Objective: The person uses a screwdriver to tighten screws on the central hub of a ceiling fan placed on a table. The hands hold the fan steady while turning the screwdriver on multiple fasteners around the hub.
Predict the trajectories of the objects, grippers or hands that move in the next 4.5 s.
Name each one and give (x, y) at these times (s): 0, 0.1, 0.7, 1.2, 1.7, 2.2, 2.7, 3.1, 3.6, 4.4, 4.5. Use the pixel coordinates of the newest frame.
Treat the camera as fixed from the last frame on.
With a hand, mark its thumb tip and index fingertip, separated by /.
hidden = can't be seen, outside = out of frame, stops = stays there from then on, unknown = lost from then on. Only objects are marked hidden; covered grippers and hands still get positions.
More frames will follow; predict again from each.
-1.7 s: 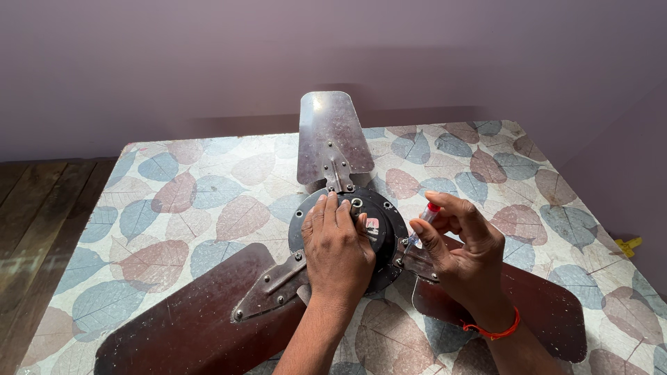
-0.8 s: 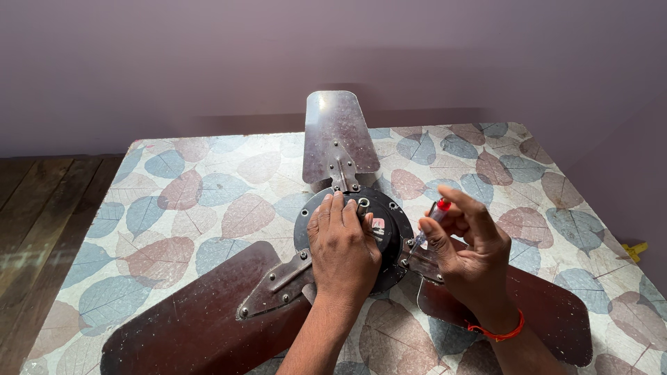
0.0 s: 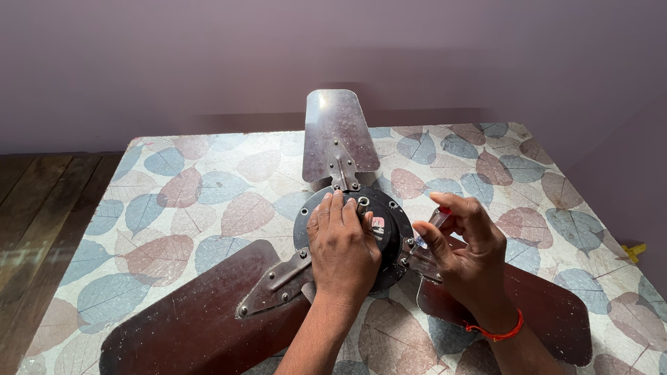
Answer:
right hand: (418, 227)/(433, 198) (426, 228)/(431, 200) (427, 220)/(438, 199) (428, 225)/(434, 199) (425, 223)/(430, 190) (418, 226)/(431, 195) (431, 222)/(435, 194) (424, 223)/(435, 197) (435, 223)/(434, 197) (409, 230)/(423, 195) (413, 230)/(426, 195)

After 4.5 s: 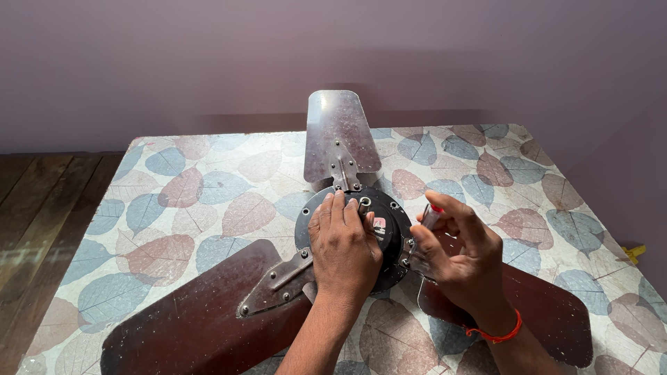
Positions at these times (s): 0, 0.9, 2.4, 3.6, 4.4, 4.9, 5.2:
clear screwdriver with red cap: (425, 227) (427, 222) (430, 228) (439, 218) stops
right hand: (415, 230)/(428, 195) (430, 222)/(436, 192) (429, 222)/(436, 199) (436, 214)/(452, 176) (434, 218)/(446, 177) (422, 222)/(438, 188) (422, 217)/(442, 180)

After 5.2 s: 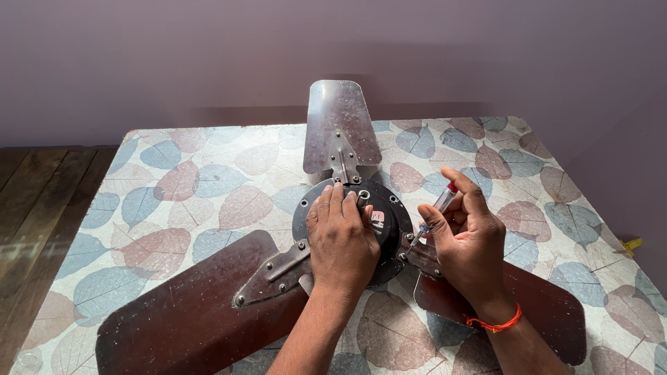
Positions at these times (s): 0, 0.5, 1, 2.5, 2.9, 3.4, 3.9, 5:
clear screwdriver with red cap: (434, 213) (434, 214) (424, 217) (427, 215) (424, 215) (423, 218) (421, 220) (420, 224)
right hand: (421, 211)/(442, 173) (423, 212)/(443, 172) (420, 216)/(431, 177) (421, 213)/(431, 175) (422, 215)/(427, 176) (418, 218)/(424, 183) (412, 221)/(425, 185) (412, 221)/(425, 186)

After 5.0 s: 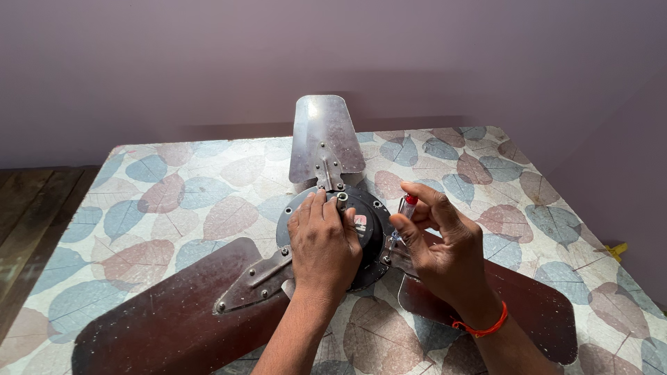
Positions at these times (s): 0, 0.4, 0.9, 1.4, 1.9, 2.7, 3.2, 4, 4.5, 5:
clear screwdriver with red cap: (401, 224) (413, 219) (377, 162) (373, 165) (385, 177) (402, 210) (408, 201) (404, 202) (403, 205) (402, 211)
left hand: (349, 212)/(332, 201) (365, 222)/(335, 201) (359, 227)/(340, 212) (357, 228)/(341, 214) (350, 230)/(336, 202) (345, 235)/(319, 195) (370, 274)/(324, 200) (370, 279)/(324, 204) stops
right hand: (393, 221)/(405, 186) (409, 212)/(411, 181) (382, 155)/(373, 131) (373, 160)/(368, 131) (377, 178)/(377, 147) (402, 220)/(388, 187) (406, 204)/(399, 169) (400, 209)/(391, 177) (399, 211)/(388, 179) (404, 206)/(399, 200)

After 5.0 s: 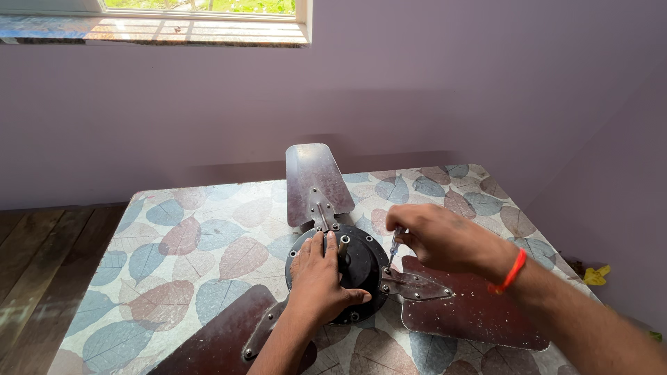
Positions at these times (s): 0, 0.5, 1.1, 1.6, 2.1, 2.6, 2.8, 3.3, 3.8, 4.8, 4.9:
clear screwdriver with red cap: (395, 243) (391, 253) (394, 255) (399, 246) (405, 238) (404, 240) (403, 242) (401, 244) (405, 240) (408, 245) (408, 248)
right hand: (397, 238)/(392, 233) (384, 253)/(392, 224) (393, 253)/(396, 236) (397, 238)/(388, 232) (398, 234)/(409, 206) (409, 243)/(412, 214) (407, 242)/(411, 214) (397, 243)/(408, 214) (408, 242)/(415, 212) (414, 244)/(423, 217) (408, 246)/(417, 222)

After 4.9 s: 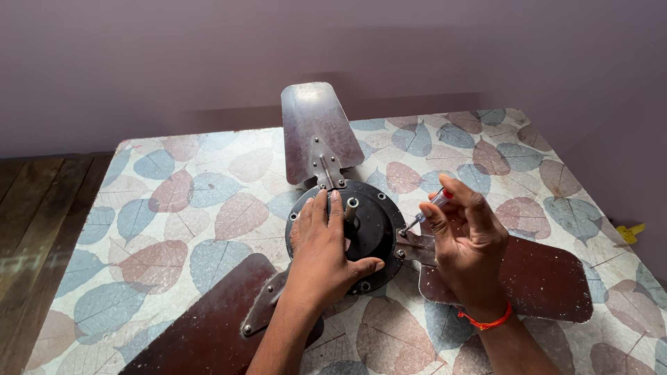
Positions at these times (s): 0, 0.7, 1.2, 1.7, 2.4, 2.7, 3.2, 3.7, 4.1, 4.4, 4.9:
right hand: (427, 208)/(440, 180) (425, 210)/(437, 180) (420, 210)/(437, 182) (426, 209)/(442, 174) (427, 215)/(444, 179) (414, 201)/(422, 172) (426, 206)/(443, 173) (431, 217)/(436, 183) (428, 217)/(431, 184) (423, 217)/(430, 182) (427, 217)/(430, 188)

